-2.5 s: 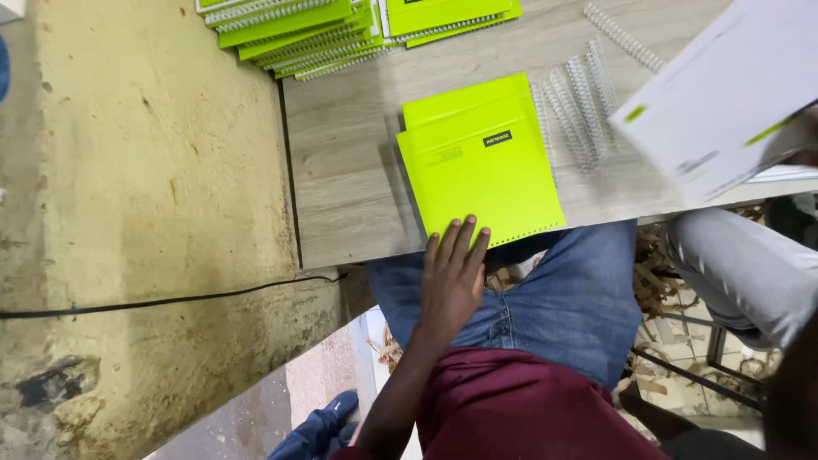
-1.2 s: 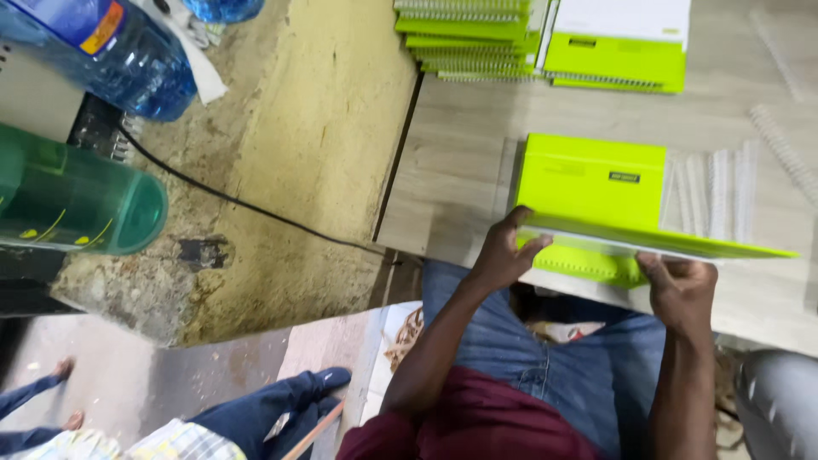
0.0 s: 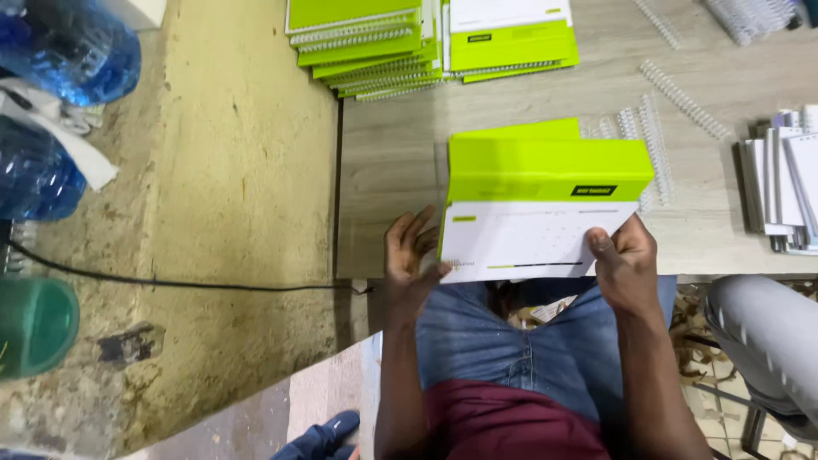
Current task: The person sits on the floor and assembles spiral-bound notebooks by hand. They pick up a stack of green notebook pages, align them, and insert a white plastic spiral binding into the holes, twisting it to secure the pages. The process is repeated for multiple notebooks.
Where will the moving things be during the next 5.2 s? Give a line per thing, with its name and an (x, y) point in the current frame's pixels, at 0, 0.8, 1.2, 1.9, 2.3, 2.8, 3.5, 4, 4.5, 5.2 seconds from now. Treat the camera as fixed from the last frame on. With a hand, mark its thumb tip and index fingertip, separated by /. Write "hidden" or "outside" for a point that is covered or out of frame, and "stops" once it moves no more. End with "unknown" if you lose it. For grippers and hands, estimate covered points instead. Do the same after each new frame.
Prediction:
white calendar page stack: (537, 239) (534, 192) (542, 184) (522, 219) (526, 224) (525, 221) (525, 218) (520, 216) (520, 224) (523, 226)
lime green calendar cover: (547, 176) (540, 122) (543, 106) (510, 163) (509, 166) (508, 168) stops
white spiral binding coil: (684, 100) (684, 100) (684, 100) (663, 76) (639, 142) (537, 280) (550, 285) (555, 279) (542, 278) (542, 276)
left hand: (463, 263)/(425, 213) (498, 208)/(487, 213) (493, 198)/(480, 180) (476, 263)/(479, 258) (483, 268)/(485, 258) (480, 265)/(484, 261) (480, 265)/(485, 261) (491, 282)/(486, 262) (488, 285)/(483, 265) (489, 284)/(485, 277)
right hand: (600, 232)/(600, 211) (582, 204)/(588, 196) (591, 187)/(591, 158) (670, 59)/(672, 60) (638, 105)/(628, 106) (501, 282)/(491, 282) (493, 280)/(496, 283) (494, 276)/(506, 272) (506, 272)/(509, 297) (499, 275)/(509, 298)

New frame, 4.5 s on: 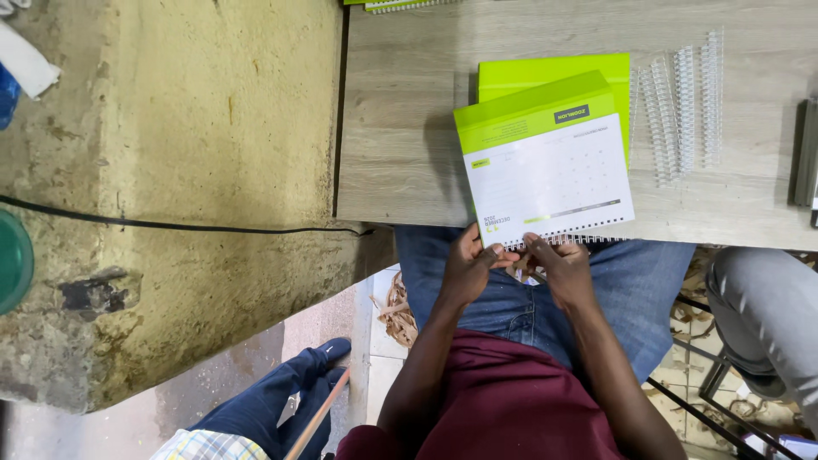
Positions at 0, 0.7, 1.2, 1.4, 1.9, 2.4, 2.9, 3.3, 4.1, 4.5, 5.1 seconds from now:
white calendar page stack: (547, 181) (550, 184) (545, 181) (540, 186) (536, 184) (537, 183) (535, 185) (536, 182) (563, 209) outside outside
lime green calendar cover: (536, 118) (537, 118) (538, 115) (535, 119) (535, 120) (535, 118) (533, 120) (531, 118) (559, 138) (569, 68) outside
white spiral binding coil: (562, 241) (563, 240) (553, 236) (549, 242) (536, 238) (538, 239) (534, 240) (534, 239) (559, 265) outside outside
left hand: (503, 244)/(499, 223) (504, 244)/(501, 235) (501, 238)/(499, 242) (493, 235)/(492, 243) (526, 232)/(528, 247) (528, 234)/(529, 247) (529, 232)/(531, 244) (504, 234)/(503, 244) (520, 251)/(519, 256) (510, 259)/(515, 257) (524, 247)/(528, 246)
right hand: (526, 233)/(525, 259) (517, 235)/(524, 261) (534, 227)/(529, 250) (539, 232)/(548, 262) (559, 228)/(561, 249) (604, 230)/(598, 237) (601, 226)/(592, 244) (590, 223)/(577, 247) (573, 246)/(569, 273) outside outside

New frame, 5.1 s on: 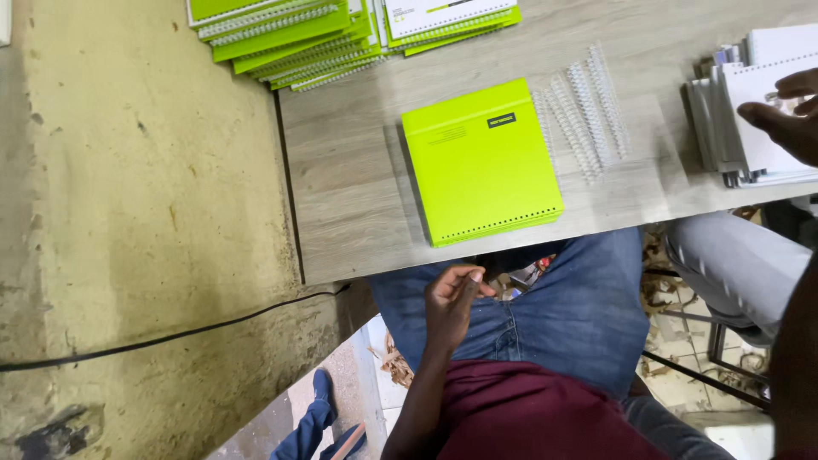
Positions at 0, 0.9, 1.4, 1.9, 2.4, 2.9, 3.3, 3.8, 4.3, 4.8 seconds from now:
white calendar page stack: (780, 112) (595, 209) (509, 254) (669, 320) (493, 203) (490, 209) (503, 279) (545, 179) (543, 175) (530, 190)
lime green calendar cover: (482, 160) (482, 160) (482, 160) (482, 160) (466, 149) (470, 143) (485, 214) (529, 147) (519, 89) (512, 80)
left hand: (479, 272)/(484, 270) (624, 262)/(612, 230) (457, 261)/(461, 244) (476, 260)/(481, 247) (448, 290)/(446, 264) (455, 251)/(461, 247) (463, 314)/(458, 290) (475, 203)/(462, 182) (481, 211)/(470, 198) (476, 198)/(454, 168)

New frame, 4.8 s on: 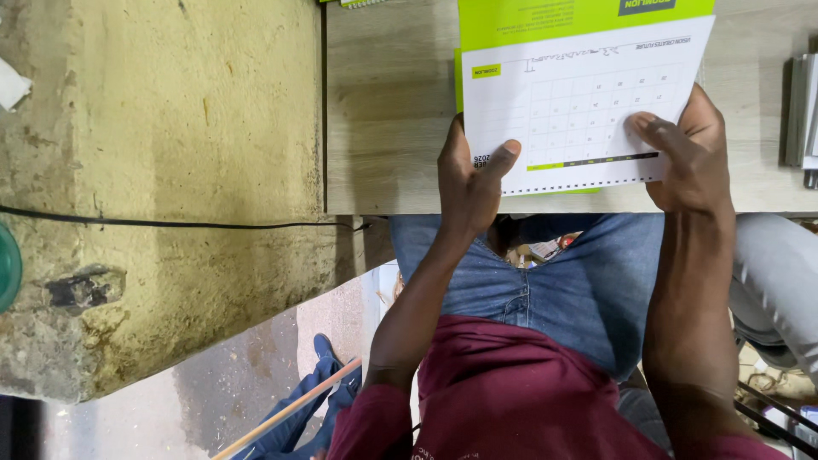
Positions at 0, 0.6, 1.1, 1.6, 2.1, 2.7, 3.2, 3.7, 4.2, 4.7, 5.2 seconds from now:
white calendar page stack: (578, 112) (585, 124) (563, 145) (575, 109) (582, 109) (532, 158) (517, 171) stops
lime green calendar cover: (582, 17) (600, 21) (604, 123) (580, 14) (566, 18) (535, 61) (499, 100) stops
white spiral binding coil: hidden hidden hidden hidden hidden hidden hidden (653, 42) (506, 240) (525, 231) (539, 228)
bunch of white spiral coils: (663, 69) (663, 69) (663, 69) (663, 69) (663, 69) (663, 69) (661, 50) (673, 22) (631, 87) stops
left hand: (512, 145)/(495, 110) (517, 143)/(506, 117) (507, 159)/(501, 141) (513, 149)/(509, 132) (515, 147)/(496, 109) (467, 218)/(474, 204) (471, 226)/(473, 216) (470, 227)/(474, 214) (471, 223)/(474, 218) (471, 223)/(473, 217) (479, 236)/(477, 218)
right hand: (639, 120)/(640, 77) (633, 134)/(641, 86) (590, 156)/(605, 149) (621, 124)/(628, 82) (625, 126)/(635, 83) (574, 163)/(587, 139) (647, 67)/(650, 68) (661, 70)/(662, 58) (528, 244)/(482, 228) (494, 241)/(479, 239) (492, 241)/(481, 237)

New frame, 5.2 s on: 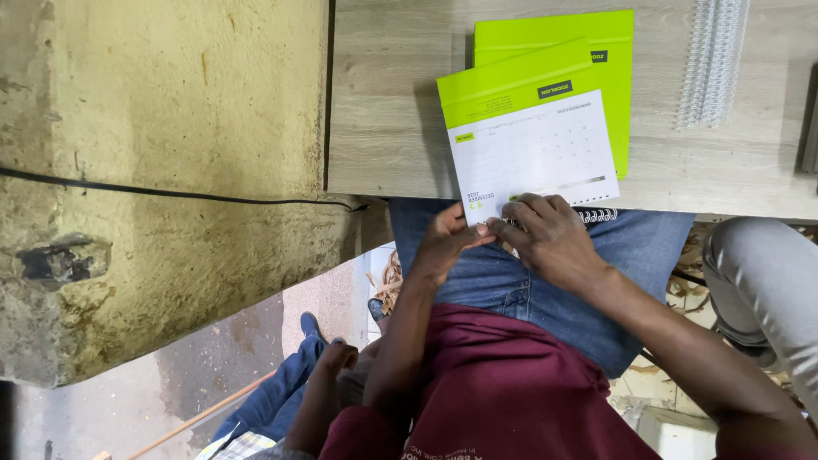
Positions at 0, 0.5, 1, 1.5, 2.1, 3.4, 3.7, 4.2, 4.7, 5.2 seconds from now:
lime green calendar cover: (519, 80) (528, 75) (531, 81) (542, 84) (545, 101) (538, 98) (537, 89) (537, 83) (533, 81) (538, 91)
white spiral binding coil: (556, 220) (548, 210) (542, 216) (543, 216) (549, 212) (542, 215) (535, 218) (534, 216) (536, 215) (536, 224)
left hand: (489, 225)/(487, 206) (485, 218)/(481, 200) (480, 216)/(487, 216) (493, 223)/(491, 220) (499, 221)/(497, 225) (538, 211)/(535, 224) (534, 222)/(529, 224) (538, 215)/(536, 224) (547, 214)/(545, 222) (566, 214)/(563, 238)
right hand: (505, 231)/(494, 226) (503, 225)/(511, 236) (504, 213)/(510, 237) (483, 211)/(495, 232) (513, 211)/(520, 226) (573, 207)/(570, 219) (592, 205)/(593, 219) (563, 210)/(565, 215) (593, 204)/(593, 218) (598, 206)/(588, 223)

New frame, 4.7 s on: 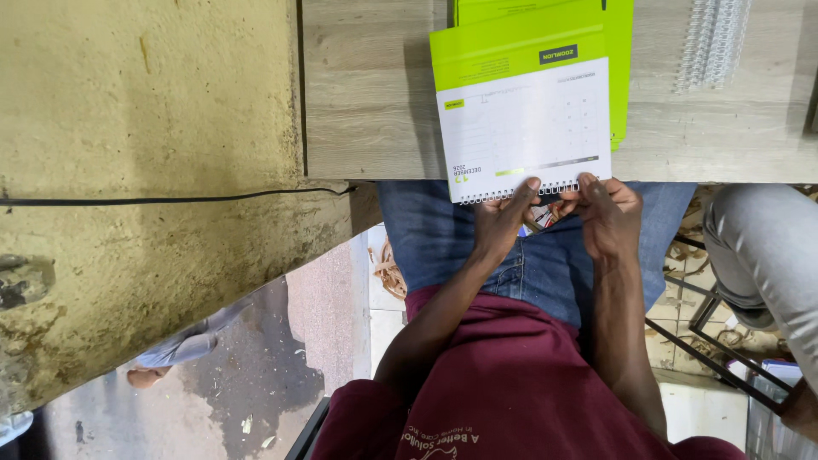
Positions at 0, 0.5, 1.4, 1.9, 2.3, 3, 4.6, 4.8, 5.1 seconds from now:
white calendar page stack: (525, 130) (525, 144) (522, 149) (532, 145) (531, 148) (498, 190) outside hidden hidden
lime green calendar cover: (519, 47) (524, 58) (519, 65) (529, 61) (532, 60) (606, 150) outside stops
white spiral binding coil: (527, 194) (526, 204) (522, 208) (537, 202) (530, 206) (432, 218) hidden hidden hidden
white calendar page stack: hidden hidden hidden hidden hidden hidden outside outside (530, 120)
left hand: (537, 193)/(535, 201) (556, 193)/(555, 218) (496, 203)/(493, 216) (481, 196)/(484, 205) (488, 201)/(479, 200) (421, 163)/(427, 163) (527, 170)/(531, 165) (612, 219)/(609, 177) (507, 154)/(504, 155)
right hand: (586, 180)/(586, 194) (592, 181)/(582, 200) (568, 192)/(563, 206) (534, 190)/(529, 213) (585, 183)/(569, 211) (697, 268)/(610, 170) outside unknown

